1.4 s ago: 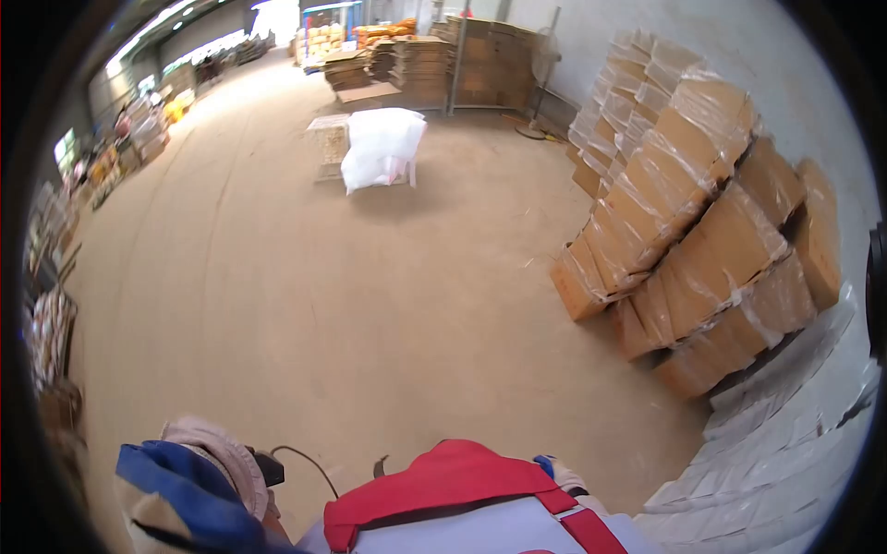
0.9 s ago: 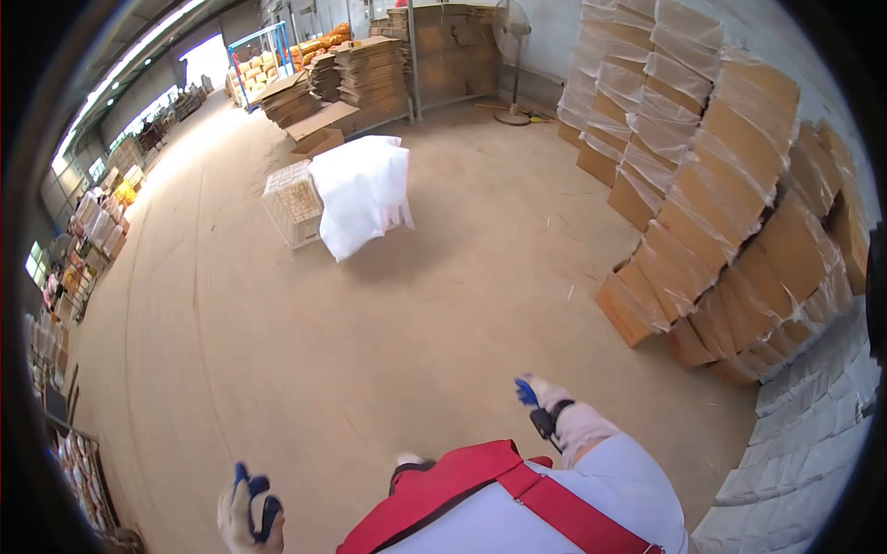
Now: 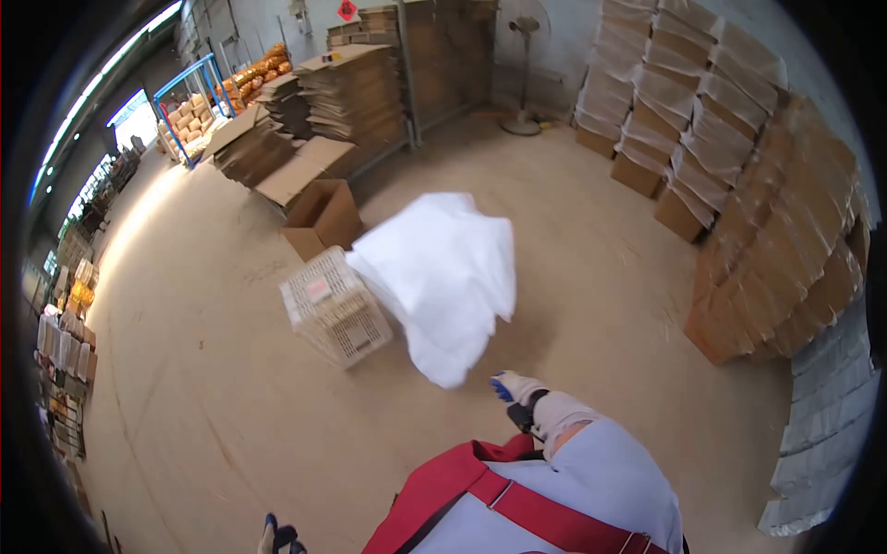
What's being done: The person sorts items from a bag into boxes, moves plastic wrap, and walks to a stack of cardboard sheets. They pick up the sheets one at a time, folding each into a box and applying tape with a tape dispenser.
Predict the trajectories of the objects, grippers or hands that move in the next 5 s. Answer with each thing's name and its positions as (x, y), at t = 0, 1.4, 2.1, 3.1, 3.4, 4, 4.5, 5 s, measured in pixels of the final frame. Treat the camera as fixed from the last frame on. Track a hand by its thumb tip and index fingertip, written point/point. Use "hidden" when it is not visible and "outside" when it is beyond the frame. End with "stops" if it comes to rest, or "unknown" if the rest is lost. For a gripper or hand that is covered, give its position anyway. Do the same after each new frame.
left hand: (297, 551)/(268, 521) (192, 221)/(198, 219) (208, 243)/(209, 247) (215, 228)/(214, 234) (205, 220)/(206, 222) (218, 152)/(216, 148) (207, 158)/(207, 161) (214, 149)/(212, 155)
right hand: (488, 378)/(493, 382) (273, 244)/(276, 247) (282, 183)/(286, 188) (305, 167)/(307, 172) (277, 172)/(277, 178) (287, 170)/(287, 174) (252, 118)/(257, 118) (268, 113)/(278, 112)

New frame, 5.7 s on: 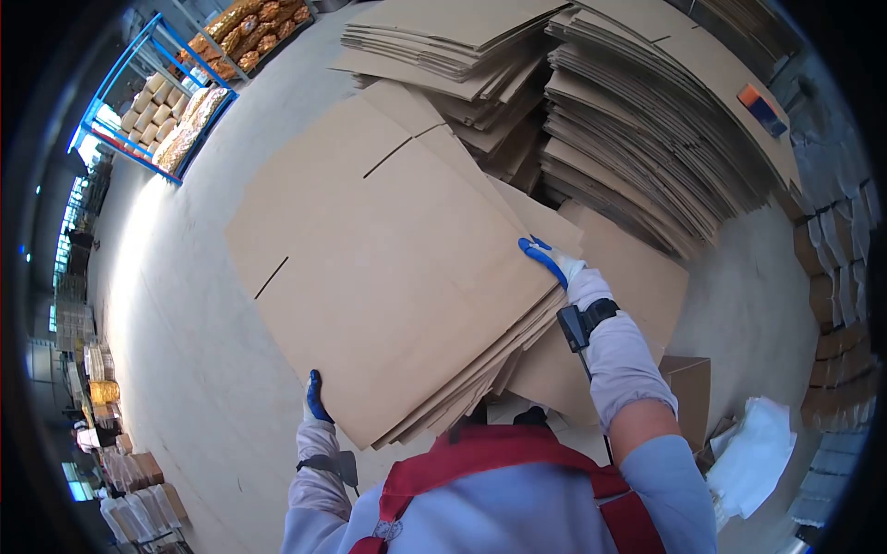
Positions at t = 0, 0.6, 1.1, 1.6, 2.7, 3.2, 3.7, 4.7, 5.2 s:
bundle of flat cardboard sheets: (388, 263) (473, 339) (536, 344) (664, 368) (546, 363) stops
bundle of flat cardboard sheets: hidden hidden hidden (476, 302) (415, 286) (410, 280) (398, 265) (447, 331) (501, 352)
left hand: (313, 373)/(329, 363) (337, 426)/(362, 413) (383, 446)/(407, 429) (583, 355)/(579, 351) (378, 386)/(387, 378) (385, 386)/(392, 378) (384, 379)/(376, 374) (357, 458)/(381, 442) (422, 468)/(418, 443)
right hand: (524, 248)/(524, 238) (609, 350)/(610, 329) (624, 400)/(632, 382) (708, 469)/(693, 467) (552, 256)/(560, 247) (498, 197)/(523, 176) (502, 209)/(521, 178) (576, 339)/(574, 329) (626, 411)/(632, 396)

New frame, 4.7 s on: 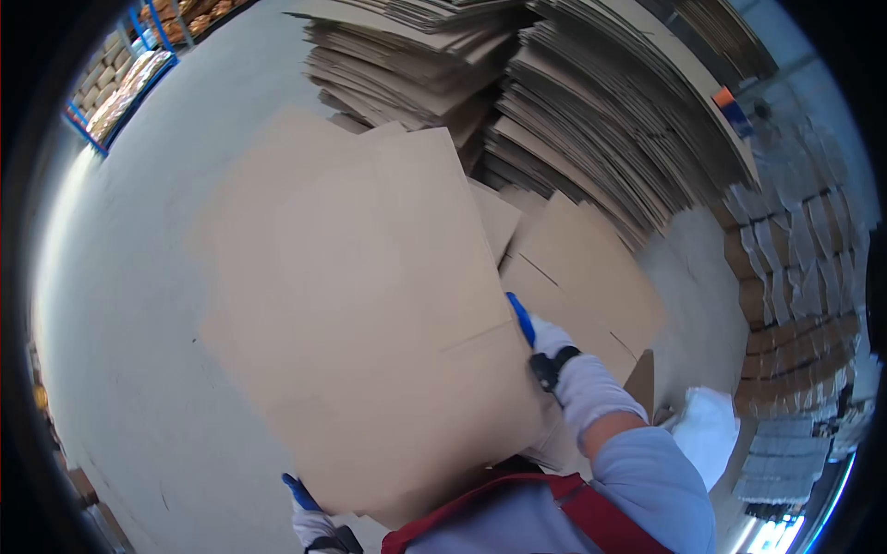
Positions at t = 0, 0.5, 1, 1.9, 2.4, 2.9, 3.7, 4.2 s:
bundle of flat cardboard sheets: (374, 319) (440, 342) (580, 355) (528, 331) stops
brown cardboard box: hidden hidden hidden (675, 358) (675, 358) (675, 358) (672, 333) (654, 374)
left hand: (280, 475)/(305, 454) (365, 488)/(354, 455) (522, 389)/(513, 350) (620, 381)/(626, 356) (619, 381)/(623, 354) unknown
right hand: (526, 326)/(522, 315) (585, 403)/(589, 386) (642, 466)/(643, 460) (642, 484)/(635, 487) (666, 468)/(658, 472) (679, 444)/(672, 447) (681, 317)/(677, 293) (692, 332)/(680, 308)

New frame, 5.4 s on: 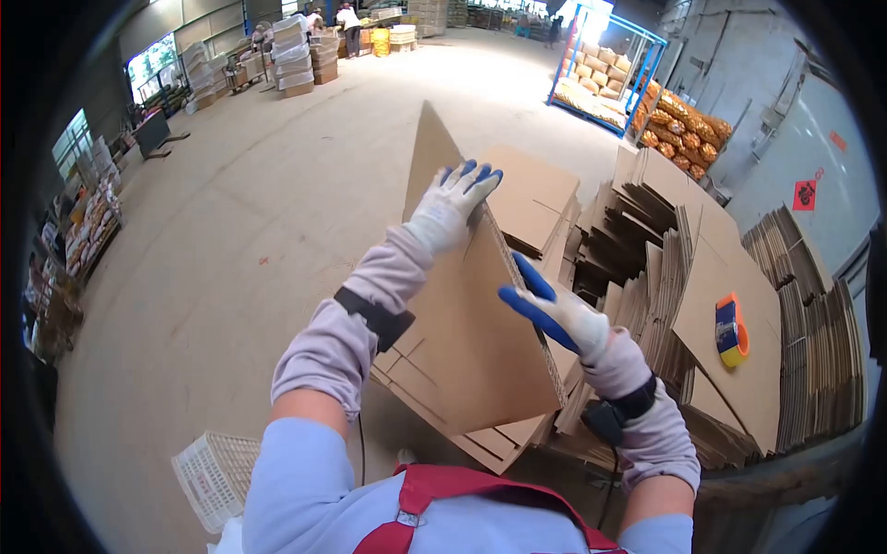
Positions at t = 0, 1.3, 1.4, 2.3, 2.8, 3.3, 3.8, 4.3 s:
brown cardboard box: (471, 305) (483, 288) (482, 283) (477, 288) (468, 303) (473, 316) (476, 324) (476, 331)
blue and orange tape dispenser: (730, 330) (730, 330) (730, 330) (730, 330) (730, 330) (730, 330) (732, 328) (667, 254)
left hand: (470, 206)/(495, 175) (375, 467)/(394, 434) (468, 483)/(465, 443) (447, 341)/(442, 318) (411, 262)/(418, 246) (424, 171)/(420, 155) (458, 197)/(443, 172) (446, 199)/(431, 179)
right hand: (510, 291)/(518, 255) (587, 243)/(569, 227) (571, 229)/(556, 211) (563, 243)/(563, 208) (553, 242)/(557, 213) (505, 310)/(506, 287) (728, 327)/(749, 322) (688, 272)/(690, 239)

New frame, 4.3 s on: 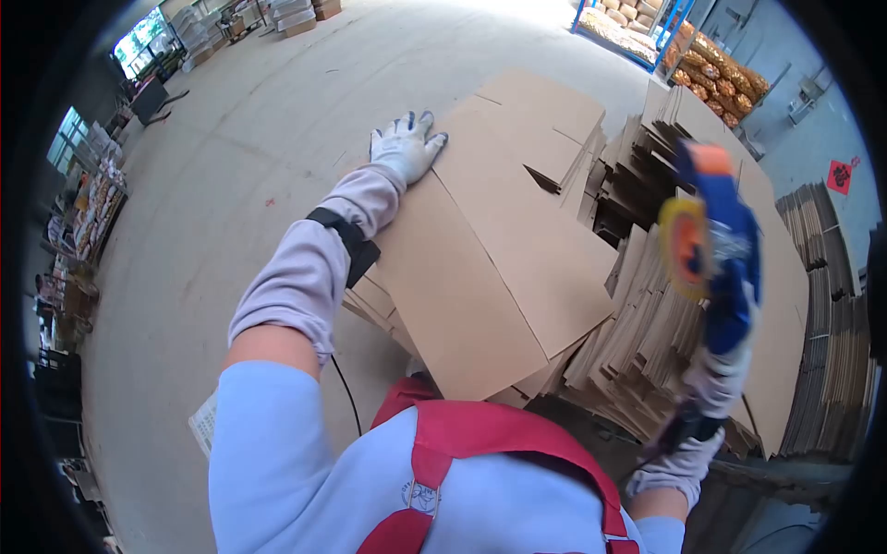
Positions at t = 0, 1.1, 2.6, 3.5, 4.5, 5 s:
brown cardboard box: (485, 277) (480, 278) (461, 257) (480, 297) (474, 280) (439, 283)
blue and orange tape dispenser: (710, 229) (479, 198) (462, 188) (480, 242) (553, 405) (471, 465)
left hand: (444, 136)/(426, 112) (447, 145)/(456, 139) (402, 104)/(393, 103) (465, 143)/(443, 128) (453, 159)/(436, 116) (322, 285)/(299, 277)
right hand: (735, 265)/(741, 219) (504, 217)/(511, 177) (485, 201)/(494, 169) (521, 281)/(510, 249) (568, 406)/(551, 396) (567, 302)/(564, 290)

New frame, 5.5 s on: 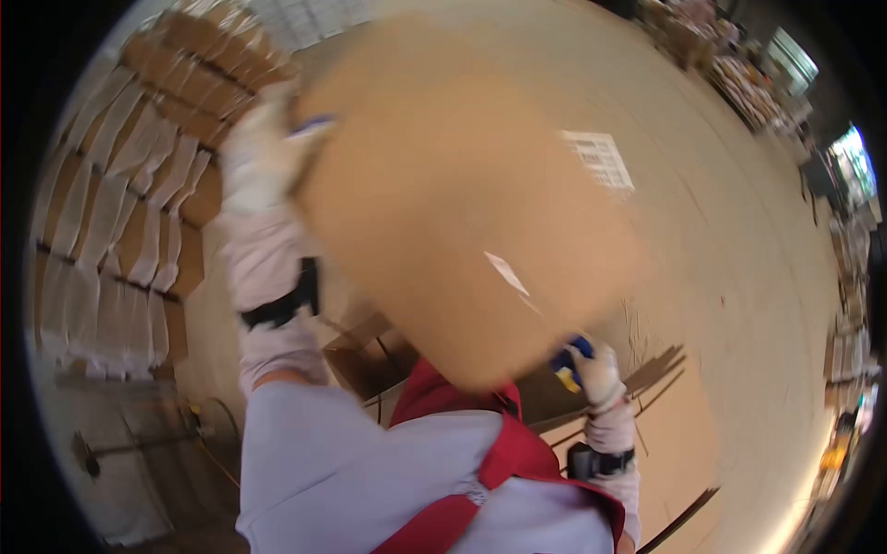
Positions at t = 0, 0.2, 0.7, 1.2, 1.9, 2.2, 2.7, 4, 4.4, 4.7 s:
brown cardboard box: (464, 208) (319, 188) hidden hidden hidden hidden hidden hidden hidden hidden
brown cardboard box: (676, 464) (676, 464) (706, 472) (679, 478) outside outside hidden outside (714, 534) (703, 512)
blue and orange tape dispenser: (571, 363) (515, 372) (552, 463) (547, 541) outside outside hidden (711, 549) (707, 550) (739, 542)
left hand: (322, 123)/(283, 89) (272, 151)/(265, 126) (613, 447)/(640, 441) (613, 392)/(632, 374) (733, 537)/(751, 529) (740, 502)/(751, 528) (710, 517)/(717, 522) (738, 487)/(741, 484) (741, 518)/(757, 502) (734, 508)/(748, 500)
right hand: (564, 352)/(559, 343) (524, 380)/(518, 363) (538, 481)/(538, 472) (539, 552)/(537, 543) outside outside outside (693, 523)/(693, 531) (683, 547)/(697, 541) outside

